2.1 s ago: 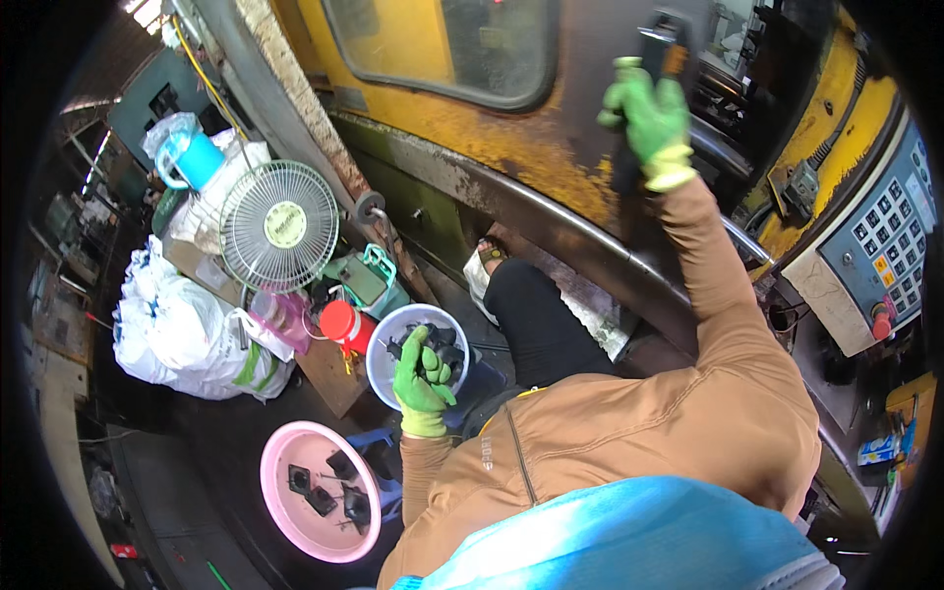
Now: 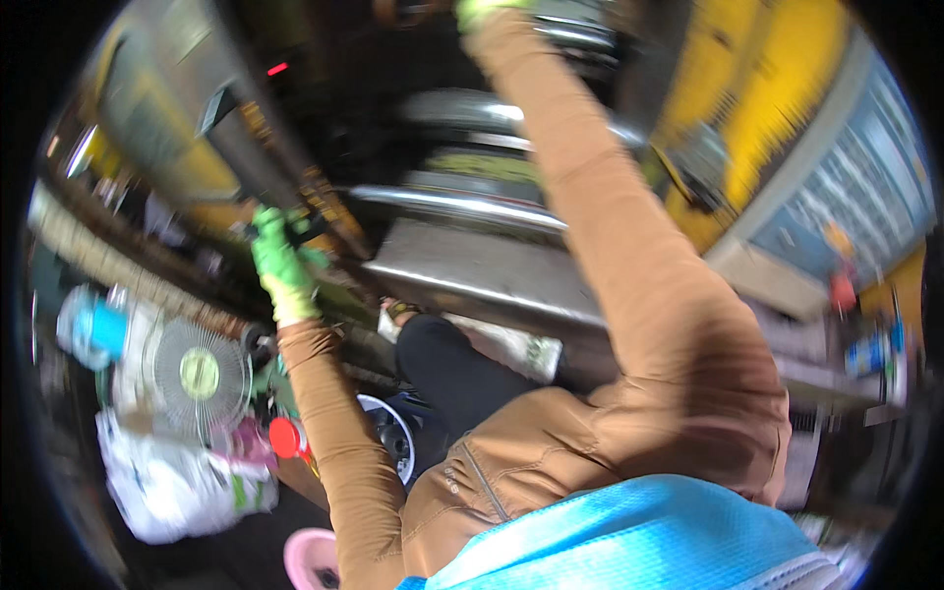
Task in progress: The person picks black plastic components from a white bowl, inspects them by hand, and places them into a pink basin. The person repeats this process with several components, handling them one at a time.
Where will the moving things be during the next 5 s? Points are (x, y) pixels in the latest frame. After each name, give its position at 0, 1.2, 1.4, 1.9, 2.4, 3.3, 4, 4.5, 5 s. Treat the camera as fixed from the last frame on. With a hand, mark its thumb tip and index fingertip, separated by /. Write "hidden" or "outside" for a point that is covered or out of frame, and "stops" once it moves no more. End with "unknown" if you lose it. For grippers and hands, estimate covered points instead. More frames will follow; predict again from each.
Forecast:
yellow and grey sliding machine door with window: (192, 125) (329, 120) (364, 130) (464, 175) (463, 184) (517, 177) stops
green and black trimming knife: (295, 236) (483, 237) (536, 249) (487, 352) (488, 362) stops
left hand: (269, 213)/(284, 209) (523, 246)/(521, 211) (566, 260)/(562, 225) (481, 316)/(489, 300) (487, 338)/(500, 324) (493, 340)/(509, 326) stops
right hand: outside (858, 271)/(890, 262) (693, 247)/(810, 211) (697, 203)/(781, 167) (717, 209)/(794, 174) (720, 198)/(810, 178) (725, 203)/(823, 186) (724, 203)/(820, 187) (717, 204)/(808, 179)

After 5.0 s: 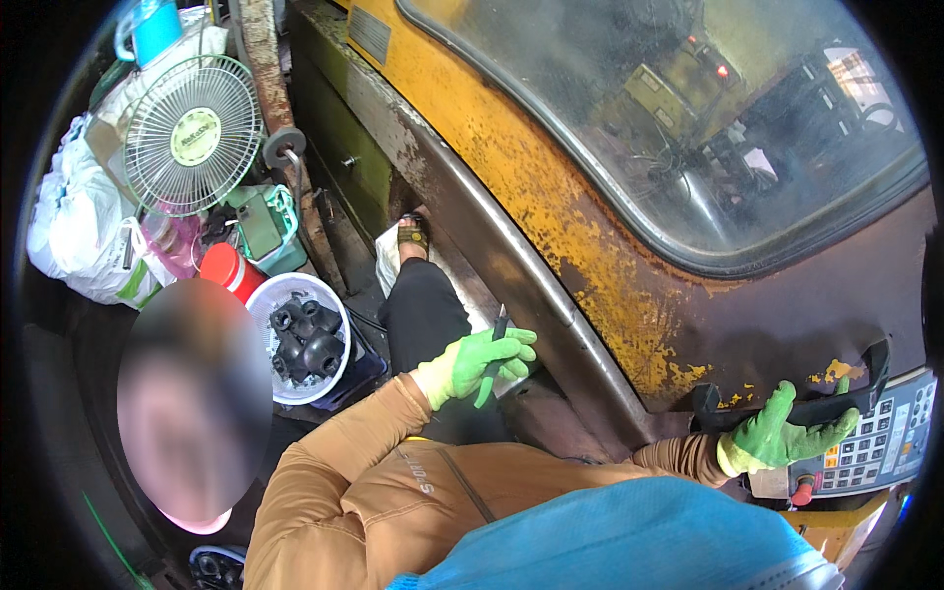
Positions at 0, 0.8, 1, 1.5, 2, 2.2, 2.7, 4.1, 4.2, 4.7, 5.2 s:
green and black trimming knife: (494, 354) (290, 379) (306, 348) (348, 278) hidden hidden hidden hidden hidden hidden hidden
black plastic funnel-shaped component with square flange: hidden hidden hidden (306, 337) (270, 321) (286, 322) (301, 329) (325, 359) (326, 350) (312, 329) (317, 366)
left hand: (513, 342)/(528, 338) (248, 344)/(275, 314) (249, 320)/(247, 283) (323, 371)/(333, 337) (286, 332)/(259, 301) (301, 328)/(264, 303) (315, 331)/(284, 307) (308, 326)/(267, 304) (310, 326)/(271, 302) (326, 336)/(294, 309) (326, 404)/(323, 356)
right hand: (794, 379)/(852, 407) (480, 301)/(489, 249) (277, 338)/(270, 326) (322, 235)/(319, 243) (309, 310)/(303, 302) (297, 343)/(283, 310) (295, 351)/(282, 325) (302, 300)/(268, 294) (298, 298)/(269, 295) (296, 349)/(281, 319) (325, 394)/(296, 355)

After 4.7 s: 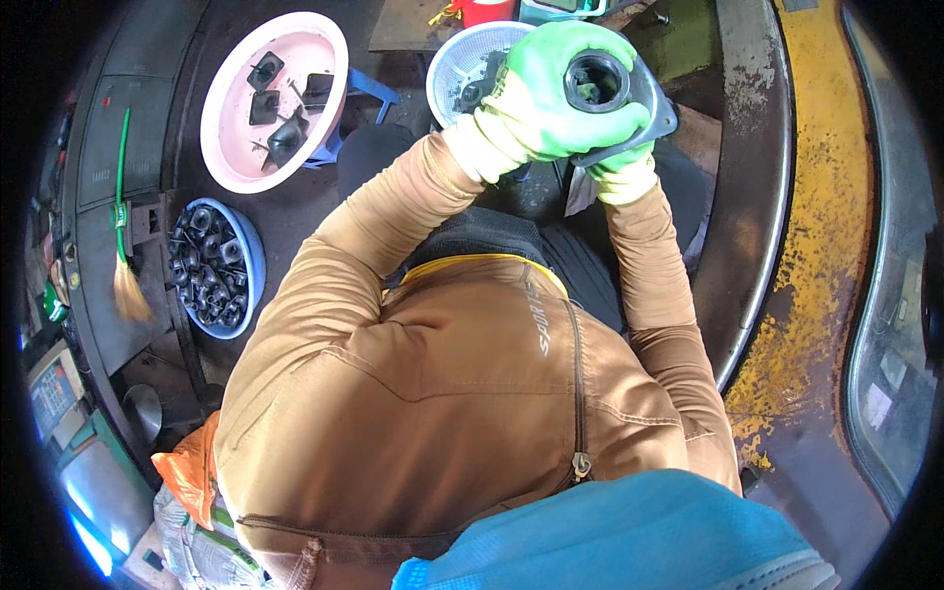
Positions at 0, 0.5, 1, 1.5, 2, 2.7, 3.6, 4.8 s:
green and black trimming knife: hidden hidden hidden hidden hidden hidden (627, 106) (542, 112)
black plastic funnel-shaped component with square flange: (612, 100) (577, 132) (612, 82) (608, 107) (567, 172) (612, 104) (518, 30) (492, 130)
left hand: (630, 122)/(629, 71) (573, 173)/(612, 133) (630, 116)/(628, 50) (617, 143)/(633, 84) (541, 216)/(611, 182) (622, 135)/(636, 79) (491, 14)/(538, 13) (499, 160)/(520, 125)
right hand: (565, 97)/(573, 60) (538, 158)/(544, 100) (588, 85)/(591, 48) (578, 117)/(574, 64) (544, 173)/(539, 122) (566, 112)/(573, 72) (653, 72)/(622, 55) (558, 127)/(542, 107)

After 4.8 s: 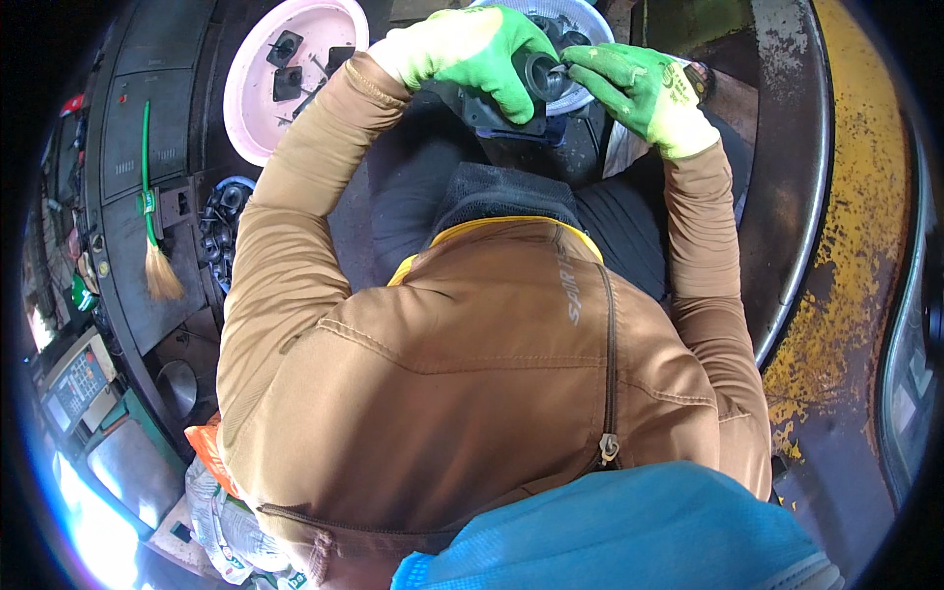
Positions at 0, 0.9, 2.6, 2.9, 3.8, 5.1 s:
green and black trimming knife: (569, 68) (592, 30) (584, 46) (584, 46) (579, 29) (568, 33)
black plastic funnel-shaped component with square flange: (516, 86) (559, 16) (526, 51) (522, 40) outside (509, 9)
left hand: (525, 115)/(546, 81) (576, 16)/outside outside/(558, 10) outside/(550, 3) outside outside
right hand: (587, 82)/(568, 62) (587, 40)/(584, 21) (589, 63)/(574, 35) (588, 60)/(572, 24) (575, 45)/(564, 22) (582, 55)/(570, 26)

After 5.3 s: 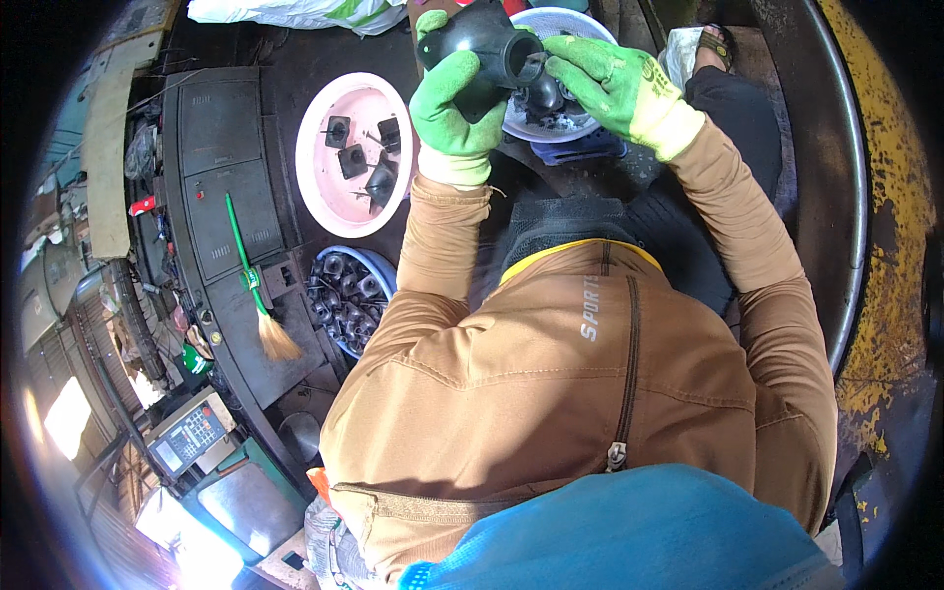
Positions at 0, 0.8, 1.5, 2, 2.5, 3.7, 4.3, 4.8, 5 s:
green and black trimming knife: (550, 58) (586, 119) (625, 57) (601, 42) (663, 25) (641, 9) (649, 12) (597, 75) (601, 90)
black plastic funnel-shaped component with square flange: (478, 56) (490, 36) (430, 58) (329, 155) (450, 283) hidden hidden hidden hidden
black plastic funnel-shaped component with square flange: hidden hidden (540, 97) (540, 97) (540, 97) (540, 97) (539, 92) (532, 63) (523, 64)
left hand: (462, 63)/(440, 12) (520, 51)/(474, 10) (382, 77)/(376, 52) (325, 172)/(298, 162) (458, 285)/(452, 283) (480, 253)/(482, 250) (528, 96)/(502, 72) (552, 78)/(505, 38) (550, 72)/(510, 29)
right hand: (565, 85)/(534, 63) (560, 69)/(530, 89) (624, 5)/(598, 12) (577, 2)/(558, 4) outside outside outside (552, 43)/(539, 33) (562, 24)/(536, 38)

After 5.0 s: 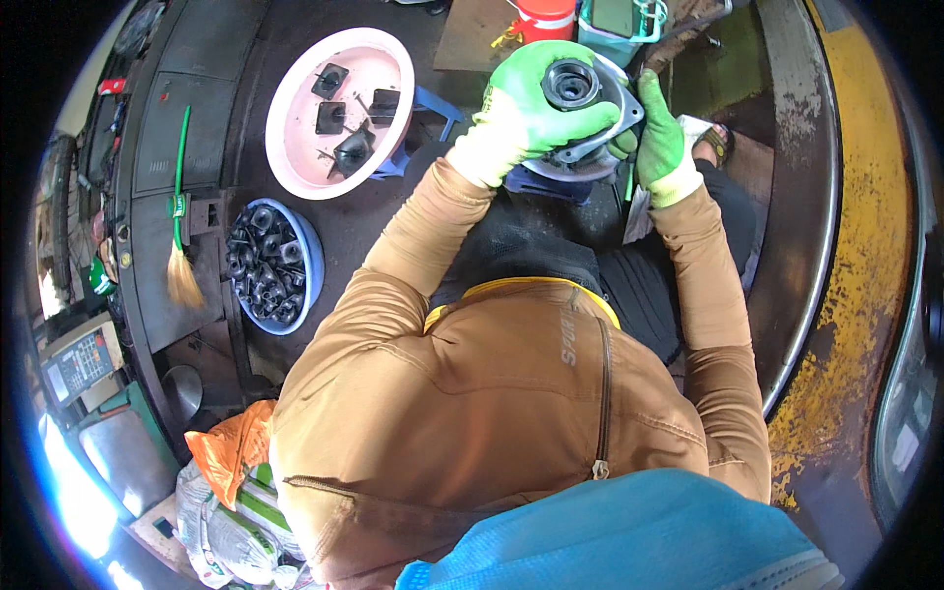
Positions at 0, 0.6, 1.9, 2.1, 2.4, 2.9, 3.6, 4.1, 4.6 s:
black plastic funnel-shaped component with square flange: (586, 103) (624, 119) (640, 104) (641, 115) (628, 129) (625, 133) (640, 125) (598, 179) (640, 105)
left hand: (613, 124)/(597, 69) (643, 129)/(616, 78) (668, 133)/(650, 71) (663, 146)/(661, 89) (643, 168)/(659, 115) (605, 174)/(664, 110) (656, 170)/(663, 102) (580, 233)/(645, 194) (664, 133)/(655, 80)
right hand: (631, 85)/(599, 84) (594, 128)/(602, 80) (597, 110)/(619, 62) (599, 132)/(611, 81) (596, 160)/(593, 108) (594, 151)/(594, 86) (606, 140)/(607, 90) (582, 178)/(566, 122) (631, 107)/(626, 75)

